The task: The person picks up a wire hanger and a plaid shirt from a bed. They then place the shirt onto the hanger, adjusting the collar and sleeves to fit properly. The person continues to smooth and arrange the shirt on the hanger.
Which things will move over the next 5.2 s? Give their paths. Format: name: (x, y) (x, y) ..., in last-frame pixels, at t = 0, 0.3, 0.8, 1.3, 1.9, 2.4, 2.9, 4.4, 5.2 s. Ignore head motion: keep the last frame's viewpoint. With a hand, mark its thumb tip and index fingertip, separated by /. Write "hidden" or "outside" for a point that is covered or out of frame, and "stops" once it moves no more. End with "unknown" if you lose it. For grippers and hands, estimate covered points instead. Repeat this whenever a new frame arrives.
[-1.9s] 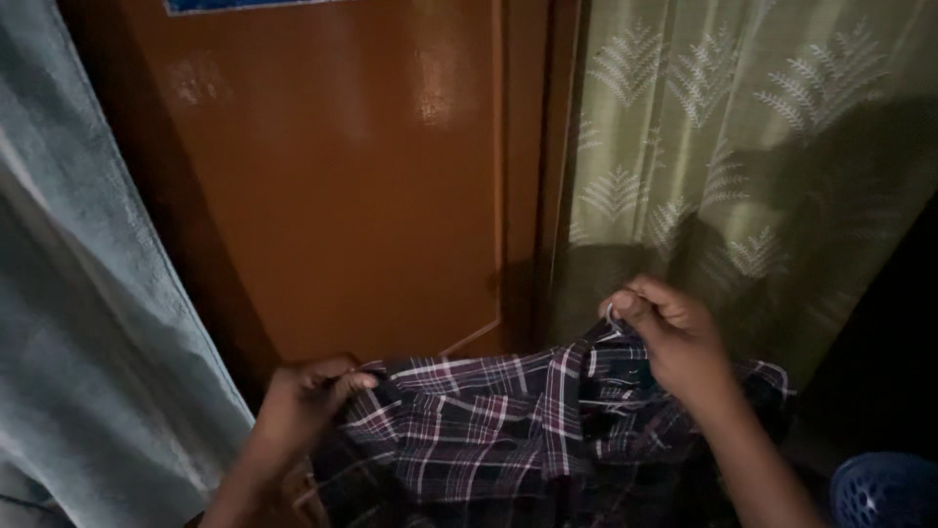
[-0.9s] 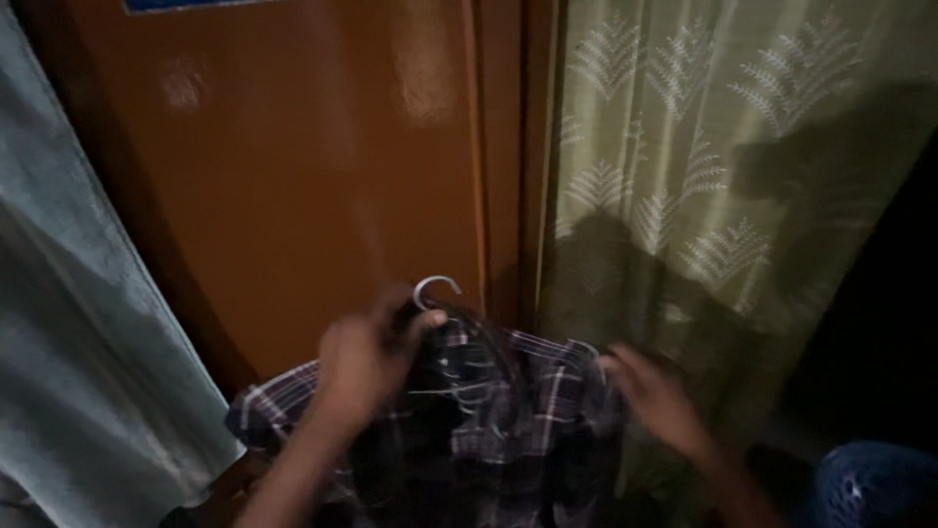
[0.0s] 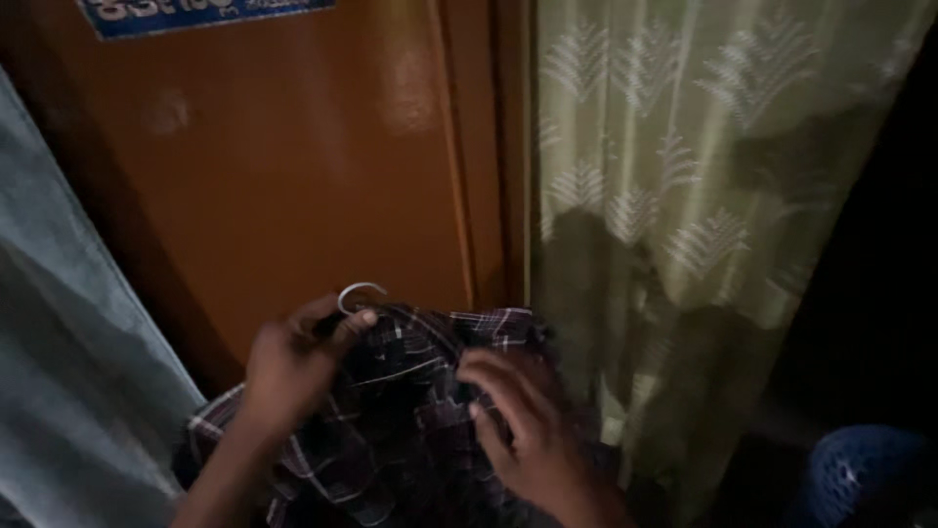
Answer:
dark plaid shirt: (393, 440) (368, 433) (334, 439) (330, 451) (305, 434) (327, 441) (392, 470) (272, 513) (157, 527)
white wire hanger: (381, 349) (353, 343) (330, 351) (330, 356) (328, 331) (316, 269) (386, 320) (290, 343) (190, 364)
left hand: (368, 315)/(361, 304) (344, 308)/(342, 294) (322, 321)/(333, 304) (321, 322)/(330, 309) (316, 293)/(320, 276) (297, 218)/(311, 204) (373, 266)/(377, 255) (275, 291)/(288, 283) (170, 307)/(193, 292)
right hand: (482, 413)/(476, 381) (553, 352)/(574, 313) (501, 381)/(537, 345) (493, 432)/(523, 406) (414, 491)/(404, 488) (504, 446)/(503, 440) outside/(427, 526) (319, 467)/(331, 458) (262, 481)/(315, 422)

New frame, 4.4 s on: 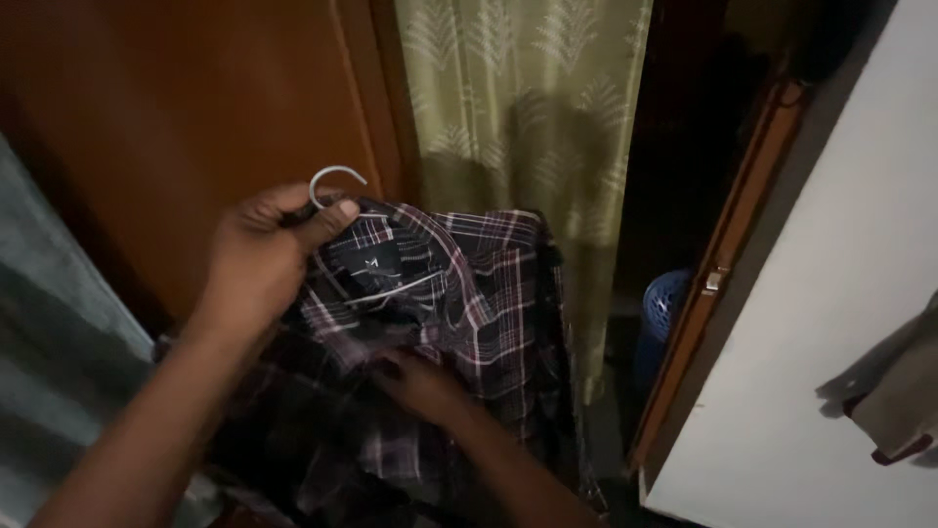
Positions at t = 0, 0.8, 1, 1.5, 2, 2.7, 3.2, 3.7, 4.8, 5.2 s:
dark plaid shirt: (396, 389) (305, 435) (284, 444) (186, 522) outside (309, 499) (319, 465) (319, 441) (203, 496) (206, 481)
white wire hanger: (366, 257) (295, 287) (272, 289) (177, 337) (171, 388) (259, 320) (302, 279) (281, 221) (163, 229) (168, 226)
left hand: (349, 213)/(350, 210) (276, 234)/(283, 224) (251, 228)/(258, 217) (133, 282)/(139, 267) (117, 328)/(150, 300) (126, 337)/(110, 326) (144, 326)/(105, 303) (187, 323)/(203, 320) (272, 406)/(299, 379) (239, 449)/(249, 403)
right hand: (352, 415)/(345, 418) (319, 429)/(332, 380) (305, 480)/(316, 436) outside (219, 347)/(244, 323) (310, 264)/(339, 253) (339, 230)/(371, 230) (320, 165)/(366, 190) (194, 155)/(248, 179) (188, 154)/(247, 167)

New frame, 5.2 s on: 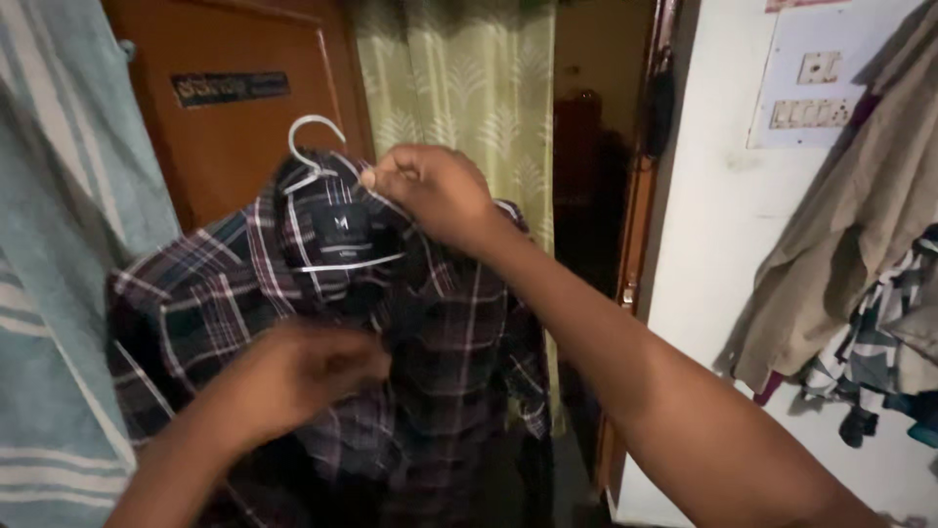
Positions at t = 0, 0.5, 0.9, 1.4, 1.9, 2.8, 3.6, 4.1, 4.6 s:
dark plaid shirt: (352, 374) (344, 388) (294, 386) (276, 400) (306, 404) (386, 342) (368, 356) (354, 360) (360, 359)
white wire hanger: (337, 217) (295, 252) (259, 272) (234, 292) (279, 288) hidden (311, 214) (304, 224) (310, 213)
left hand: (357, 367)/(350, 347) (274, 239)/(220, 207) (236, 258)/(187, 237) (215, 269)/(166, 258) (257, 265)/(223, 241) (328, 251)/(317, 247) (323, 230)/(321, 209) (312, 237)/(311, 214) (321, 227)/(322, 207)
right hand: (364, 176)/(377, 186) (370, 225)/(378, 218) (449, 241)/(455, 209) (450, 253)/(457, 225) (401, 303)/(394, 276) (276, 364)/(317, 332) (402, 333)/(386, 333) (384, 350)/(367, 338) (364, 360)/(349, 349)

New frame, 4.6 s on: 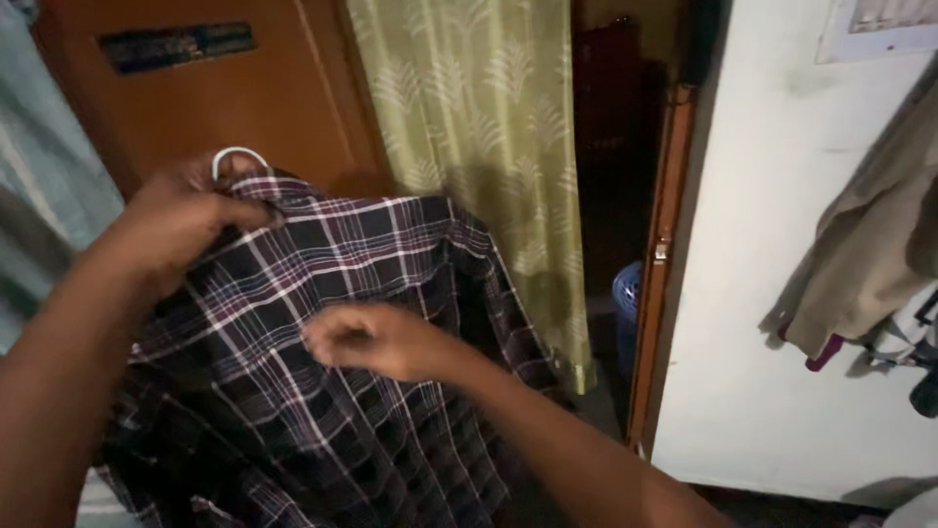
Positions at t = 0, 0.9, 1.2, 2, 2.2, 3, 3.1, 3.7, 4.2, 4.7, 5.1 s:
dark plaid shirt: (330, 367) (355, 349) (371, 352) (324, 362) (311, 377) (322, 382) (318, 387) (359, 381) (372, 388) (388, 351) (397, 347)
white wire hanger: (256, 205) (263, 173) (298, 185) (231, 195) (226, 210) (243, 230) (258, 230) (298, 247) (326, 227) (362, 184) (363, 181)
left hand: (271, 221)/(271, 198) (284, 187)/(277, 168) (309, 198)/(299, 176) (247, 203)/(242, 176) (240, 217)/(239, 197) (257, 238)/(250, 213) (268, 238)/(263, 215) (309, 258)/(308, 232) (318, 236)/(268, 189) (345, 457)/(339, 443) (358, 402)/(360, 383)
right hand: (343, 362)/(331, 347) (310, 460)/(311, 445) (230, 388)/(216, 377) (343, 456)/(337, 448) (370, 347)/(360, 341) (411, 390)/(397, 380) (391, 394)/(365, 386) (361, 239)/(360, 214) (364, 229)/(386, 225) (393, 195)/(426, 207) (408, 195)/(433, 207)

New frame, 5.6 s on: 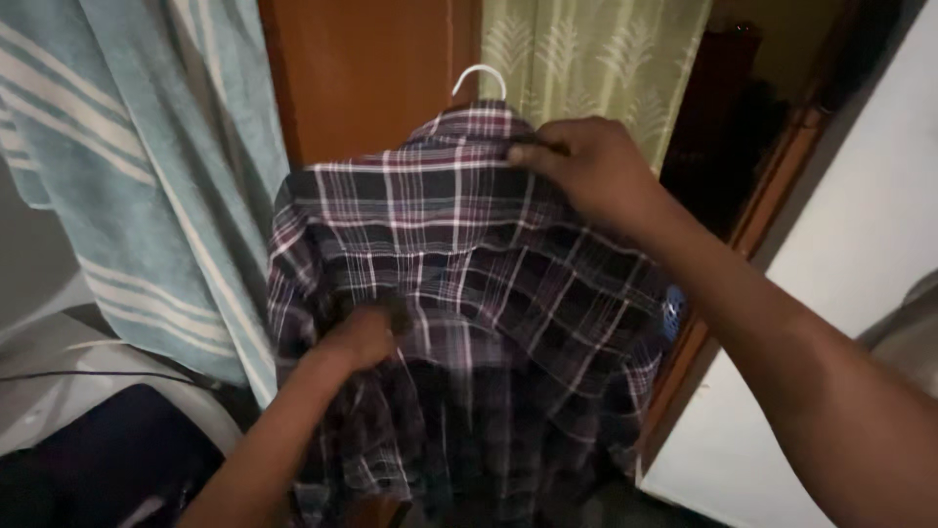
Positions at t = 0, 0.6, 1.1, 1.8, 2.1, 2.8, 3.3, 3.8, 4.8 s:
dark plaid shirt: (462, 315) (430, 323) (399, 318) (406, 322) (389, 340) (420, 337) (486, 343) (538, 352) (424, 357)
white wire hanger: (476, 136) (450, 152) (404, 178) (415, 171) (379, 188) (427, 167) (491, 146) (543, 179) (365, 218)
left hand: (412, 354)/(413, 321) (399, 392)/(404, 358) (436, 380)/(436, 362) (449, 394)/(458, 366) (410, 340)/(418, 297) (387, 345)/(390, 325) (339, 325)/(346, 315) (319, 222)/(316, 214) (347, 231)/(307, 232)
right hand: (518, 155)/(536, 167) (486, 175)/(511, 194) (443, 204)/(461, 197) (444, 200)/(463, 201) (428, 219)/(444, 202) (462, 194)/(483, 186) (523, 170)/(559, 180) (571, 197)/(591, 191) (577, 240)/(575, 230)

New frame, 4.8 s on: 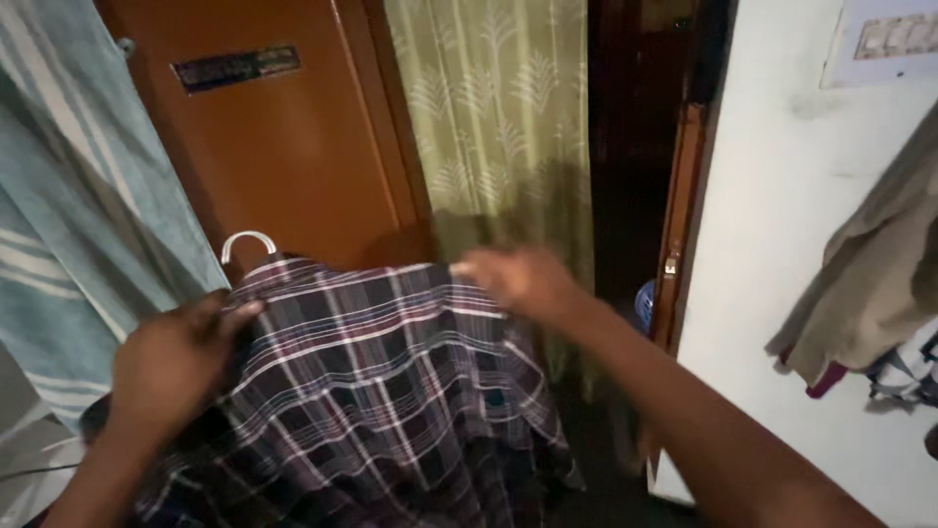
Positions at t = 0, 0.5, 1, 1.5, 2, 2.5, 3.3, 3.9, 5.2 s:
dark plaid shirt: (344, 403) (339, 392) (348, 382) (343, 398) (325, 410) (332, 428) (350, 432) (360, 429) (450, 457)
white wire hanger: (274, 290) (310, 266) (320, 270) (316, 282) (292, 295) (291, 312) (278, 304) (344, 311) (463, 366)
left hand: (253, 306)/(226, 312) (293, 285)/(270, 287) (304, 288)/(280, 283) (301, 297)/(276, 298) (273, 312)/(243, 312) (276, 330)/(243, 325) (266, 323)/(239, 324) (336, 327)/(311, 317) (325, 507)/(309, 497)
right hand: (472, 272)/(478, 261) (436, 304)/(431, 298) (438, 333)/(438, 326) (435, 356)/(435, 349) (456, 372)/(451, 353) (455, 382)/(458, 356) (431, 460)/(406, 449) (392, 335)/(397, 290) (501, 381)/(501, 362)

